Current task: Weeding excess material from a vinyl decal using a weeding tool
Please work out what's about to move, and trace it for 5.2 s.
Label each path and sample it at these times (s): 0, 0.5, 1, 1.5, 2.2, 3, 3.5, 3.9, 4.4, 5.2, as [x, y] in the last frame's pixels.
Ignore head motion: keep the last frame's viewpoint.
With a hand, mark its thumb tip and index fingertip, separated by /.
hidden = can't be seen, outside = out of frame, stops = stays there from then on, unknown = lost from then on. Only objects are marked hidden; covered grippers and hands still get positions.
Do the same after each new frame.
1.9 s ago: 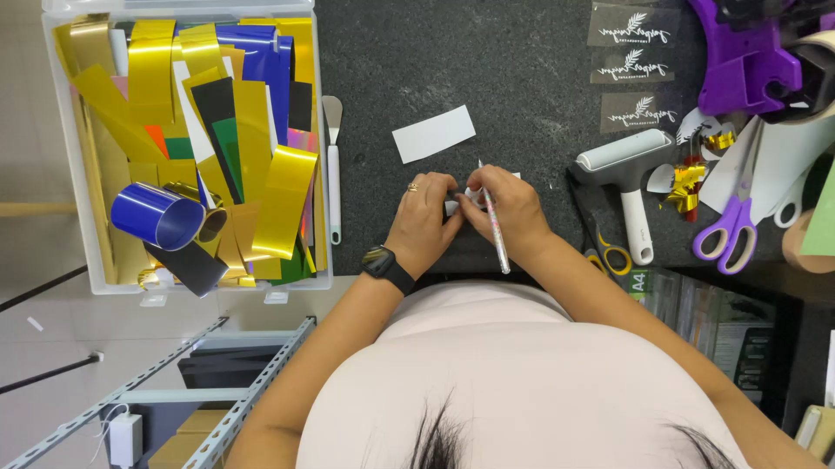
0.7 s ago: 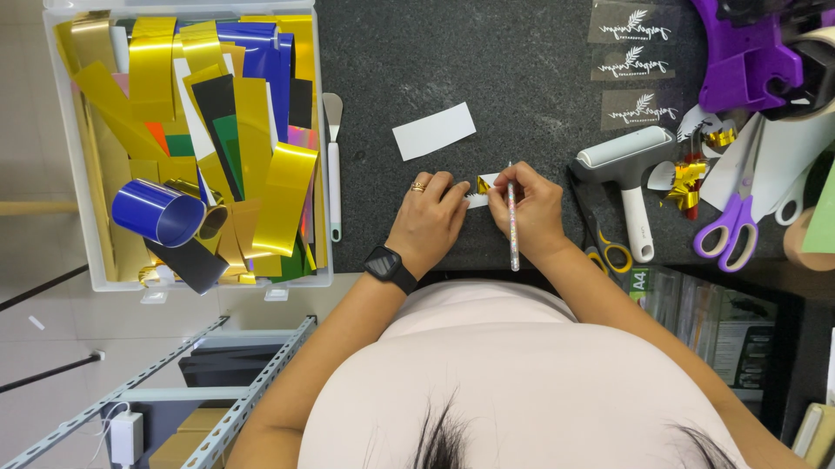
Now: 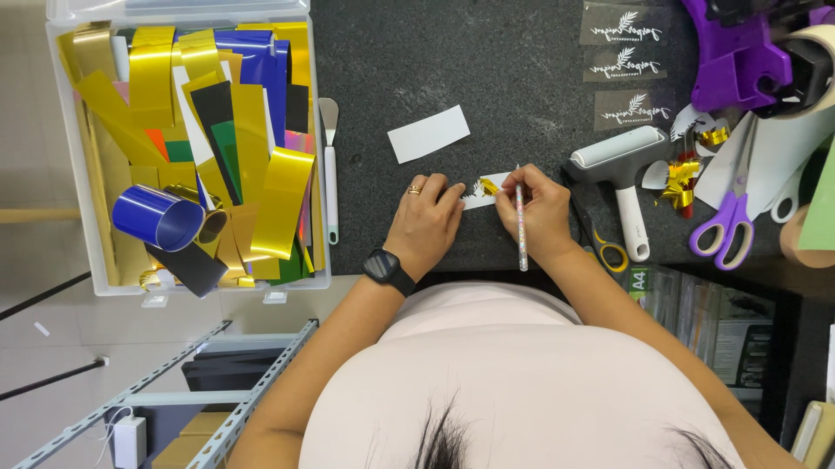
glittery weeding pen: [521, 221] [533, 222] [535, 227] [537, 205] [735, 194] [527, 206] [534, 210] [536, 204] [528, 202] [553, 174]
clear decal sheet with leaf logo: [476, 194] [477, 194] [481, 193] [473, 193] [501, 187] [499, 184] [504, 182] [506, 160] [502, 157] [498, 153]
small gold vinyl scrap: [489, 186] [500, 186] [499, 186] [488, 181] [720, 133] hidden hidden hidden hidden hidden
left hand: [461, 202]/[462, 188] [461, 202]/[461, 188] [472, 214]/[458, 199] [465, 177]/[468, 178] [492, 171]/[497, 178] [496, 173]/[497, 165] [493, 172]/[496, 168] [499, 165]/[503, 165] [493, 160]/[500, 162] [495, 156]/[492, 156]
right hand: [503, 195]/[506, 192] [517, 195]/[520, 192] [514, 196]/[518, 193] [500, 179]/[506, 172] [719, 143]/[732, 141] [504, 170]/[510, 169] [501, 170]/[507, 174] [504, 162]/[515, 168] [505, 161]/[511, 164] [497, 155]/[513, 143]

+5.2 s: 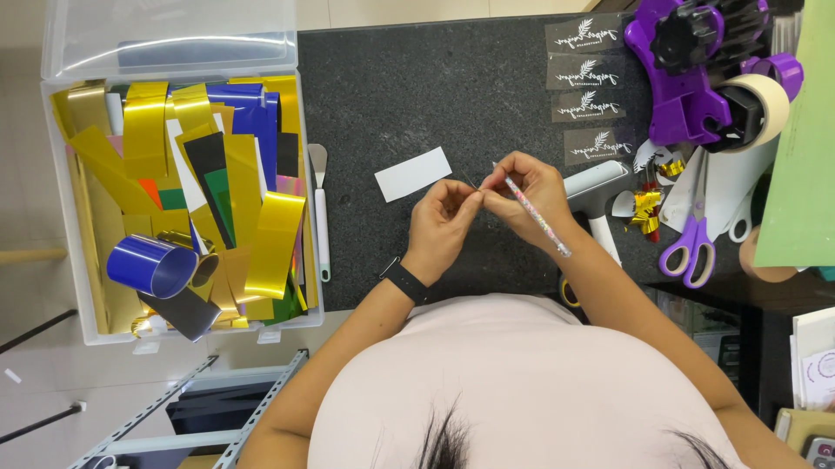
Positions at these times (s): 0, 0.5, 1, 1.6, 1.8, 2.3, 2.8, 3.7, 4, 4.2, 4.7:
glittery weeding pen: [531, 210] [527, 218] [523, 224] [531, 224] [530, 228] [527, 222] [531, 212] [521, 206] [513, 216] [518, 211] [518, 209]
clear decal sheet with leaf logo: [479, 191] [484, 190] [477, 190] [485, 203] [491, 212] [499, 224] [490, 225] [486, 225] [479, 210] stops
left hand: [477, 195]/[474, 195] [482, 195]/[481, 190] [465, 194]/[468, 191] [473, 198]/[474, 201] [476, 201]/[477, 206] [479, 203]/[482, 208] [478, 208]/[480, 210] [468, 209]/[468, 208] [471, 210]/[469, 196] [469, 200]/[470, 196] [466, 197]/[468, 193]
right hand: [478, 193]/[492, 183] [482, 195]/[490, 190] [480, 202]/[491, 196] [485, 197]/[496, 196] [482, 196]/[495, 200] [486, 199]/[495, 196] [485, 200]/[496, 186] [480, 196]/[489, 182] [476, 200]/[483, 191] [471, 200]/[479, 189] [464, 194]/[482, 184]

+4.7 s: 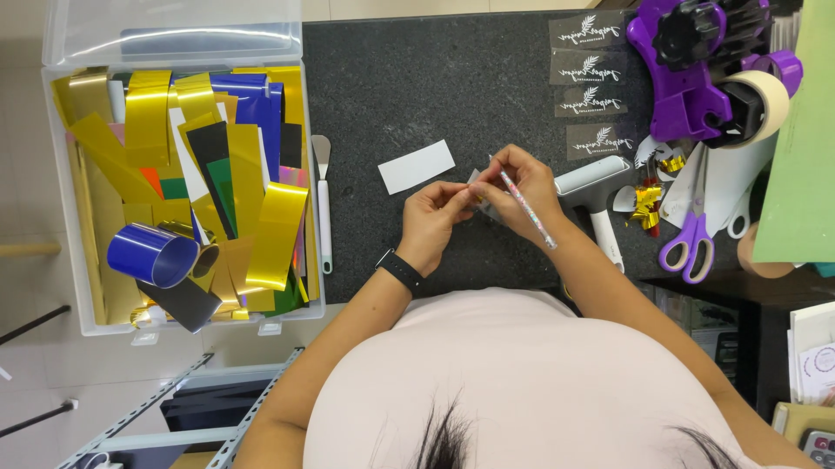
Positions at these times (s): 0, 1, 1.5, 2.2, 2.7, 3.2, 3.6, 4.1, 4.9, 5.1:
glittery weeding pen: [522, 202] [529, 194] [521, 196] [520, 197] [531, 196] [524, 190] [527, 186] [514, 192] [529, 184] [529, 192]
long gold vinyl strip: [475, 190] [480, 188] [480, 189] [477, 184] [475, 170] [476, 168] [478, 168] [481, 178] [486, 194] [488, 199]
right hand: [468, 187]/[486, 177] [479, 179]/[498, 168] [482, 179]/[493, 172] [483, 175]/[492, 171] [481, 181]/[495, 171] [492, 177]/[495, 167] [499, 172]/[499, 163] [469, 181]/[487, 172] [484, 177]/[493, 167] [484, 183]/[493, 172]

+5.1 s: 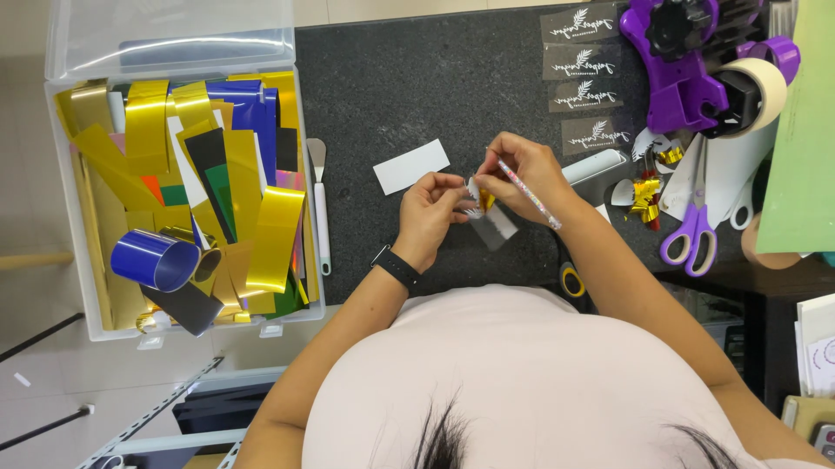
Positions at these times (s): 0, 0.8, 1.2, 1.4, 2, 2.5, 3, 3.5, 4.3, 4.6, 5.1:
glittery weeding pen: [524, 189] [518, 204] [523, 206] [529, 207] [532, 205] [533, 206] [538, 204] [541, 206] [547, 206] [551, 206] [555, 204]
clear decal sheet with leaf logo: [484, 216] [479, 218] [471, 213] [469, 211] [463, 209] stops
long gold vinyl strip: [484, 197] [482, 210] [485, 212] [490, 211] [488, 210] [491, 209] [492, 208] [495, 207] [497, 205] stops
left hand: [462, 191]/[463, 183] [457, 190]/[462, 191] [453, 191]/[458, 192] [453, 190]/[458, 192] [442, 185]/[446, 187] [435, 182]/[441, 184] stops
right hand: [479, 182]/[487, 170] [479, 199]/[480, 187] [486, 202]/[487, 190] [488, 200]/[489, 188] [487, 201]/[491, 188] [490, 202]/[492, 189] [491, 200]/[495, 188] [493, 203]/[499, 190] [499, 203]/[503, 189] [501, 202]/[506, 188] [505, 202]/[513, 188]

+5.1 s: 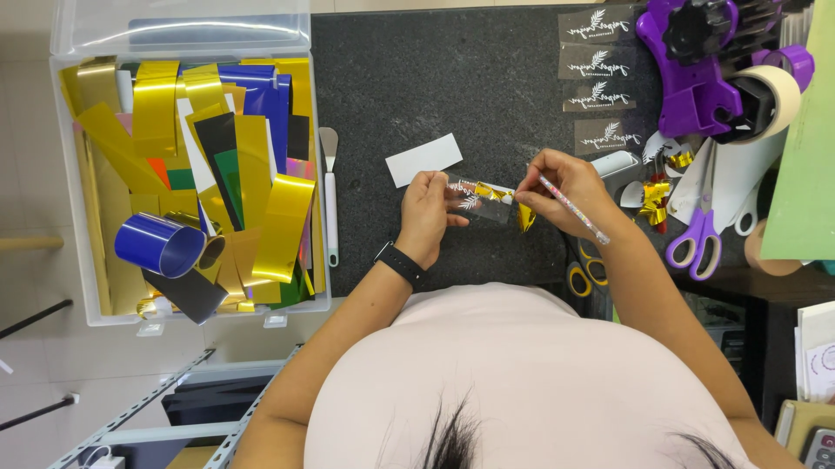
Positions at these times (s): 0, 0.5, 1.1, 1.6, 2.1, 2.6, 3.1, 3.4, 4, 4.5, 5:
glittery weeding pen: [568, 203] [568, 205] [570, 206] [574, 208] [578, 208] [583, 209] [587, 207] [588, 206] [588, 206] [592, 206] [596, 208]
left hand: [445, 177]/[453, 179] [441, 179]/[450, 182] [444, 178]/[454, 179] [442, 177]/[455, 178] [440, 175]/[449, 176] [438, 173]/[446, 175] [439, 173]/[446, 174] [438, 173]/[445, 174] [437, 171]/[442, 173] stops
right hand: [517, 199]/[525, 186] [518, 201]/[526, 187] [521, 203]/[529, 189] [525, 204]/[533, 190] [530, 203]/[538, 190] [535, 203]/[543, 190] [537, 200]/[545, 187] [538, 201]/[547, 187] stops

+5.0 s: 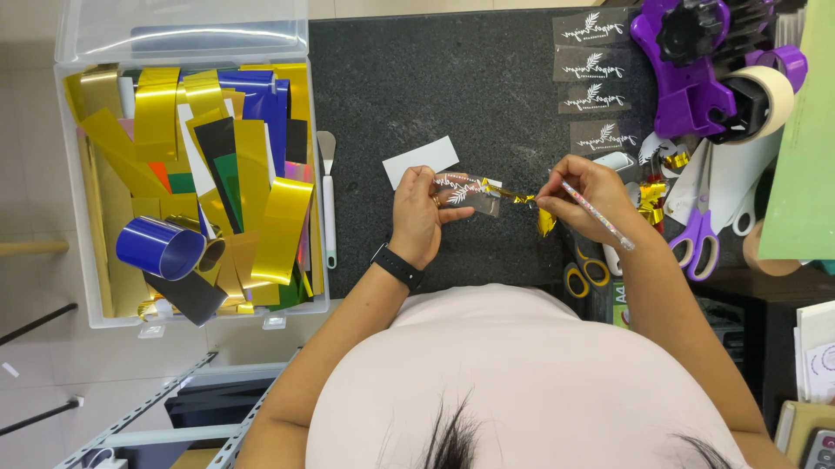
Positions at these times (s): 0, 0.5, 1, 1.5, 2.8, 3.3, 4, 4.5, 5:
glittery weeding pen: [591, 210] [595, 212] [599, 213] [605, 217] [701, 248] [724, 223] [654, 227] [652, 246] [524, 239]
clear decal sheet with leaf logo: [466, 193] [463, 195] [460, 196] [457, 197] [458, 200] [483, 212] [517, 159] [482, 187] [469, 195]
long gold vinyl strip: [521, 199] [524, 201] [525, 202] [527, 206] [605, 204] [690, 203] [662, 200] [651, 188] [651, 188]
left hand: [427, 172]/[433, 175] [424, 171]/[431, 176] [421, 172]/[427, 176] [419, 172]/[425, 177] [432, 161]/[441, 173] [464, 172]/[466, 181] [499, 187]/[500, 198] [484, 183]/[484, 179] [466, 247]/[460, 215]
right hand: [539, 204]/[548, 189] [544, 208]/[551, 193] [547, 208]/[556, 193] [552, 211]/[559, 196] [635, 222]/[650, 217] [695, 186]/[717, 193] [645, 187]/[651, 182] [640, 187]/[608, 191] [479, 213]/[485, 210]

